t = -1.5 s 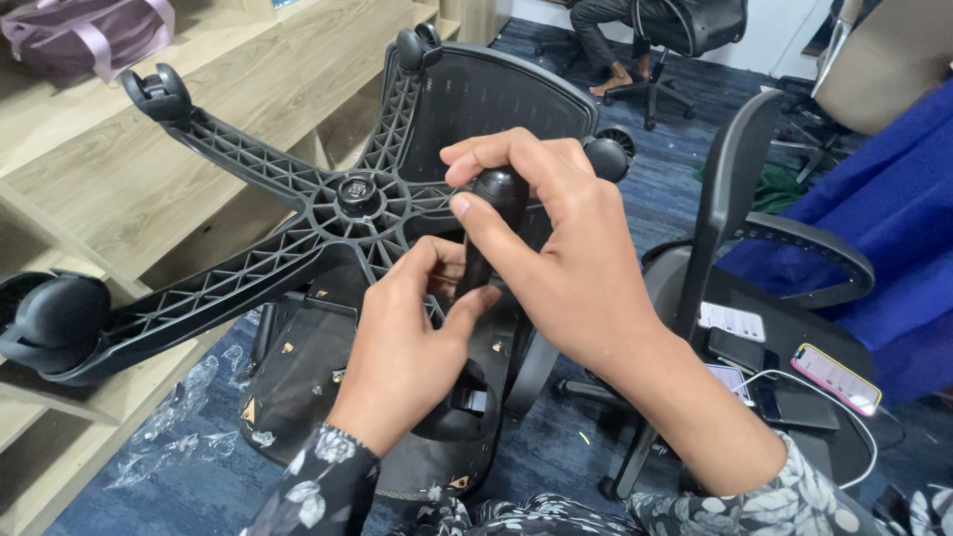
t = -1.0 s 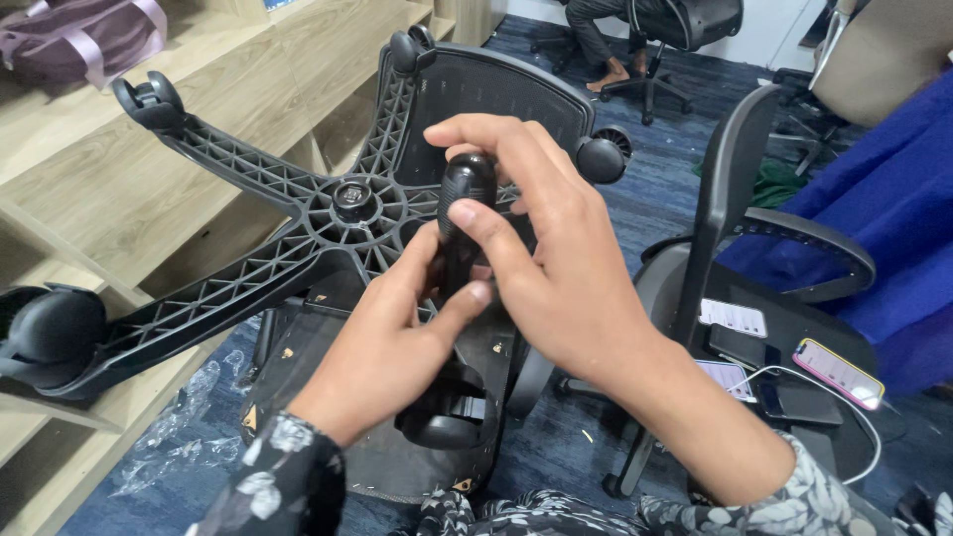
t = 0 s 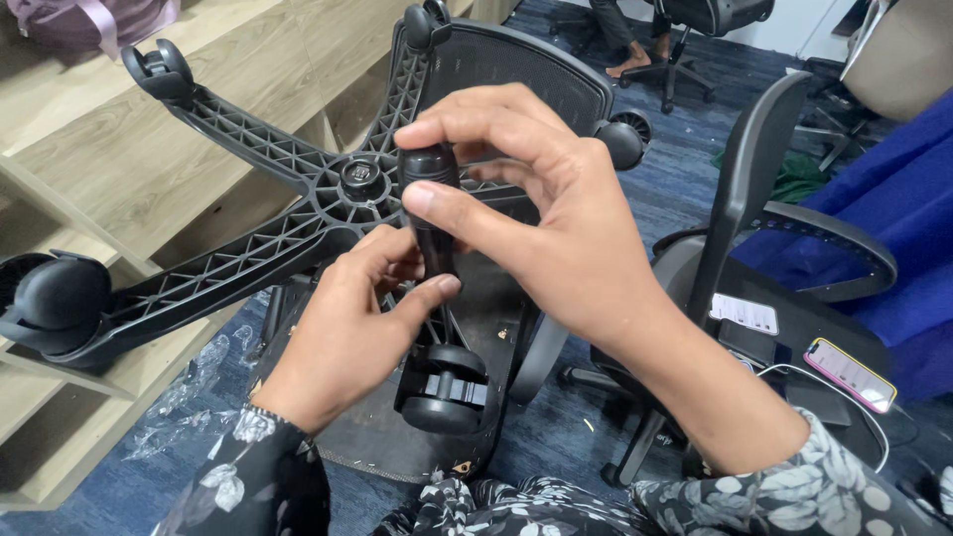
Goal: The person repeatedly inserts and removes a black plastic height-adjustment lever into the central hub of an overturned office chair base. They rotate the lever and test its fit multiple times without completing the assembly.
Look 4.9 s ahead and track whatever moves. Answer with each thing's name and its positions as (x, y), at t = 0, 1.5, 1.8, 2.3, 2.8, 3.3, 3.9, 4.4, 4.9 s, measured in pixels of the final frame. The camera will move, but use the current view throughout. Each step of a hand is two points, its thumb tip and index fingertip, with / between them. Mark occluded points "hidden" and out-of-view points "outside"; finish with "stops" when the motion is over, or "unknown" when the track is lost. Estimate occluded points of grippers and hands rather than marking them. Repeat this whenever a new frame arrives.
black ribbed-handle screwdriver: (432, 211) (435, 209) (386, 200) (418, 199) (442, 199) (458, 196) (477, 216) (473, 213) (468, 233)
left hand: (455, 288)/(442, 264) (456, 276)/(446, 244) (440, 263)/(407, 257) (453, 273)/(418, 250) (451, 273)/(455, 247) (463, 284)/(451, 189) (463, 287)/(446, 244) (477, 290)/(484, 248) (476, 309)/(488, 235)
right hand: (434, 207)/(415, 149) (439, 167)/(390, 102) (396, 229)/(418, 172) (385, 208)/(418, 122) (399, 203)/(414, 152) (427, 177)/(439, 150) (425, 205)/(430, 156) (483, 188)/(452, 102) (474, 211)/(443, 132)

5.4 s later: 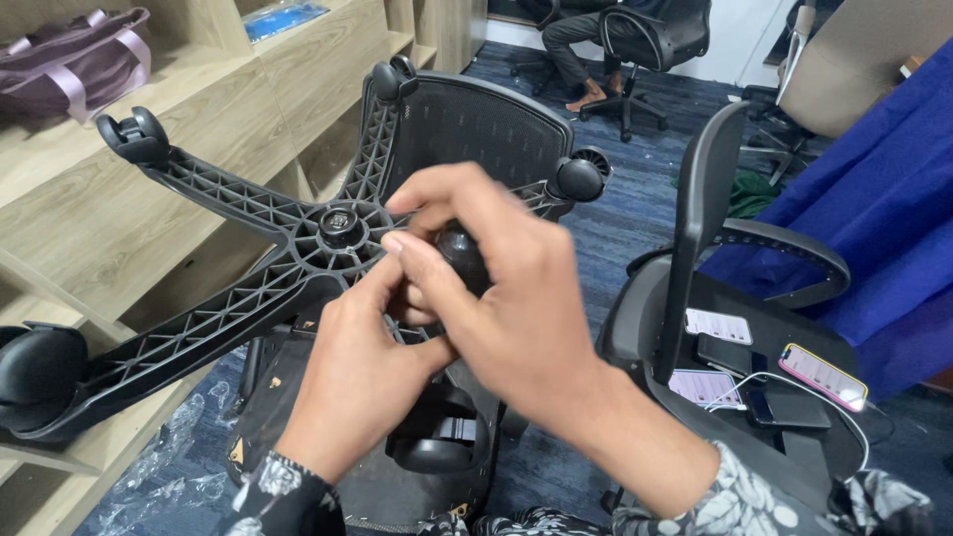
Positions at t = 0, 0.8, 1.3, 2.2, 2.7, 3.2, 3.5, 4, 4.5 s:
black ribbed-handle screwdriver: (459, 268) (404, 258) (395, 249) (402, 247) (398, 243) (374, 255) (400, 239) (370, 251) (395, 250)
left hand: (451, 333)/(435, 283) (444, 311)/(401, 274) (408, 324)/(405, 258) (403, 300)/(393, 296) (413, 308)/(414, 254) (412, 306)/(404, 291) (421, 313)/(429, 266) (408, 316)/(403, 286) (416, 318)/(424, 281)
right hand: (403, 240)/(406, 213) (386, 242)/(418, 199) (389, 255)/(373, 195) (361, 242)/(360, 164) (403, 234)/(372, 175) (363, 253)/(327, 210) (410, 224)/(379, 169) (327, 253)/(340, 209) (411, 220)/(359, 160)

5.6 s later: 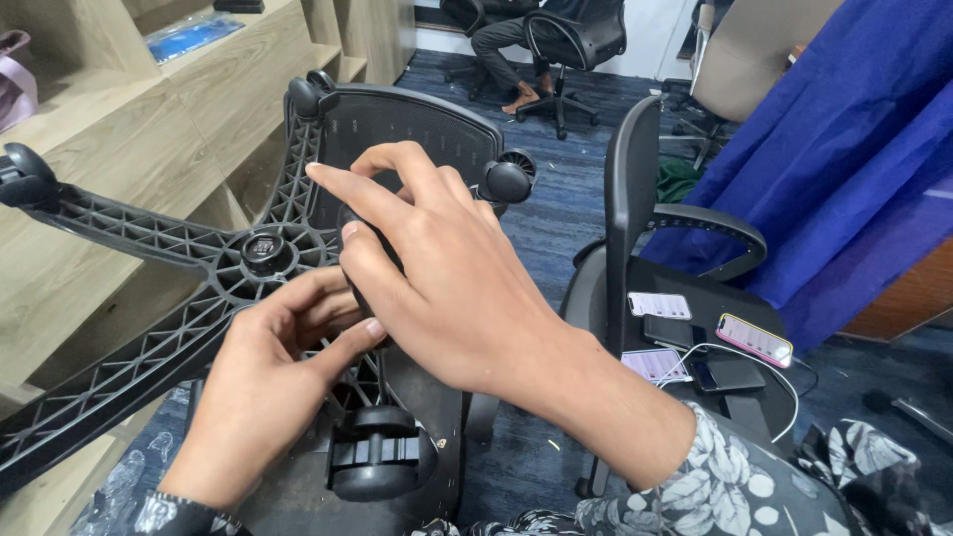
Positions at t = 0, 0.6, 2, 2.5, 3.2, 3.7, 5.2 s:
black ribbed-handle screwdriver: (365, 268) (366, 270) (388, 274) (363, 277) (369, 268) (374, 261) (365, 281)
left hand: (377, 332)/(374, 280) (395, 304)/(399, 286) (379, 331)/(388, 280) (384, 331)/(379, 311) (385, 307)/(391, 271) (376, 324)/(386, 287) (382, 345)/(372, 289)
right hand: (355, 233)/(324, 169) (313, 290)/(320, 202) (411, 244)/(362, 161) (334, 263)/(314, 175) (317, 261)/(278, 164) (388, 236)/(396, 135) (320, 267)/(312, 138)

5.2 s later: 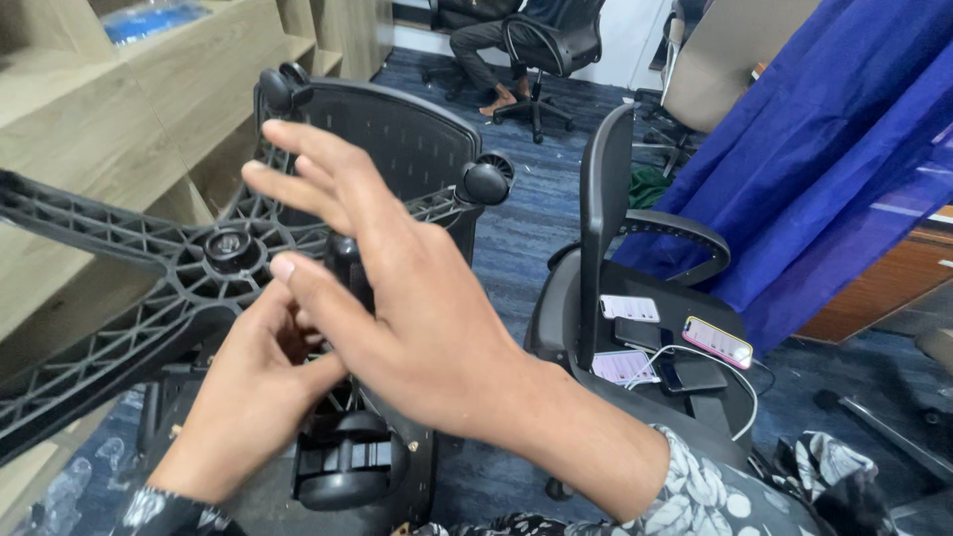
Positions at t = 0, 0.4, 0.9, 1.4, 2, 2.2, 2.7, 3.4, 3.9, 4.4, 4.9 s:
black ribbed-handle screwdriver: (347, 280) (349, 267) (309, 272) (322, 256) (326, 261) (318, 265) (325, 275) (286, 255) (279, 261) (301, 261) (285, 253)
left hand: (361, 346)/(351, 289) (354, 340)/(354, 309) (342, 349)/(337, 313) (352, 327)/(353, 268) (341, 341)/(356, 297) (329, 341)/(340, 313) (322, 331)/(330, 289) (338, 323)/(341, 290) (329, 318)/(341, 281) (343, 329)/(335, 317) (313, 319)/(336, 263)
right hand: (305, 265)/(299, 134) (360, 236)/(347, 141) (254, 263)/(246, 204) (315, 233)/(281, 190) (280, 252)/(244, 197) (274, 259)/(229, 193) (264, 242)/(190, 200) (260, 198)/(197, 157) (192, 224)/(189, 190) (266, 230)/(233, 178) (216, 208)/(203, 170)

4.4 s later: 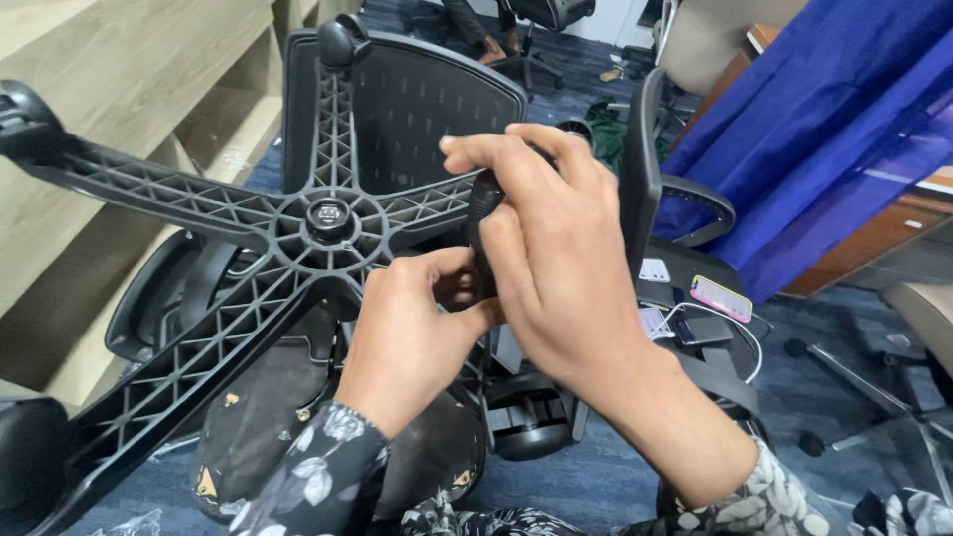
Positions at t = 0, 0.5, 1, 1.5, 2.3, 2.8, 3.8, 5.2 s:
black ribbed-handle screwdriver: (484, 238) (481, 230) (478, 232) (517, 253) (510, 230) (500, 241) (517, 253) (511, 236)
left hand: (500, 304)/(482, 293) (479, 296)/(490, 238) (485, 299)/(470, 278) (520, 303)/(516, 257) (496, 314)/(492, 268) (488, 313)/(487, 272) (502, 320)/(492, 295) (513, 302)/(465, 286)
right hand: (501, 207)/(457, 153) (474, 186)/(444, 145) (481, 210)/(463, 168) (558, 198)/(512, 134) (541, 222)/(515, 158) (521, 227)/(502, 189) (525, 252)/(490, 191) (539, 241)/(523, 167)

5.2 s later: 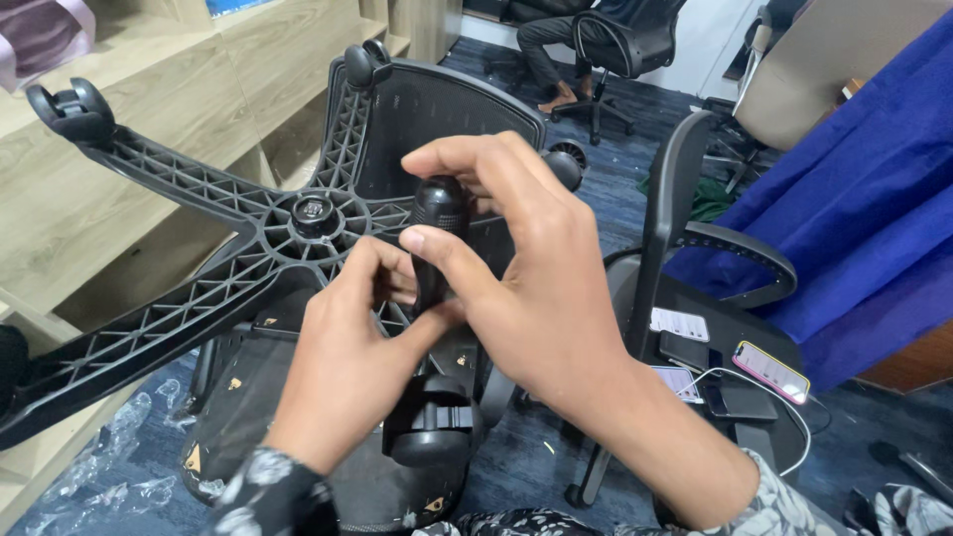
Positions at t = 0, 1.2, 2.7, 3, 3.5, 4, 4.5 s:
black ribbed-handle screwdriver: (436, 238) (429, 253) (398, 234) (413, 239) (427, 241) (441, 244) (479, 242)
left hand: (453, 309)/(411, 285) (452, 319)/(422, 254) (425, 318)/(421, 288) (442, 320)/(445, 250) (429, 313)/(429, 276) (448, 329)/(464, 280) (470, 311)/(461, 255)
right hand: (422, 237)/(420, 165) (404, 225)/(368, 187) (411, 226)/(380, 179) (386, 213)/(388, 205) (416, 217)/(408, 187) (460, 229)/(425, 174) (483, 204)/(460, 153)

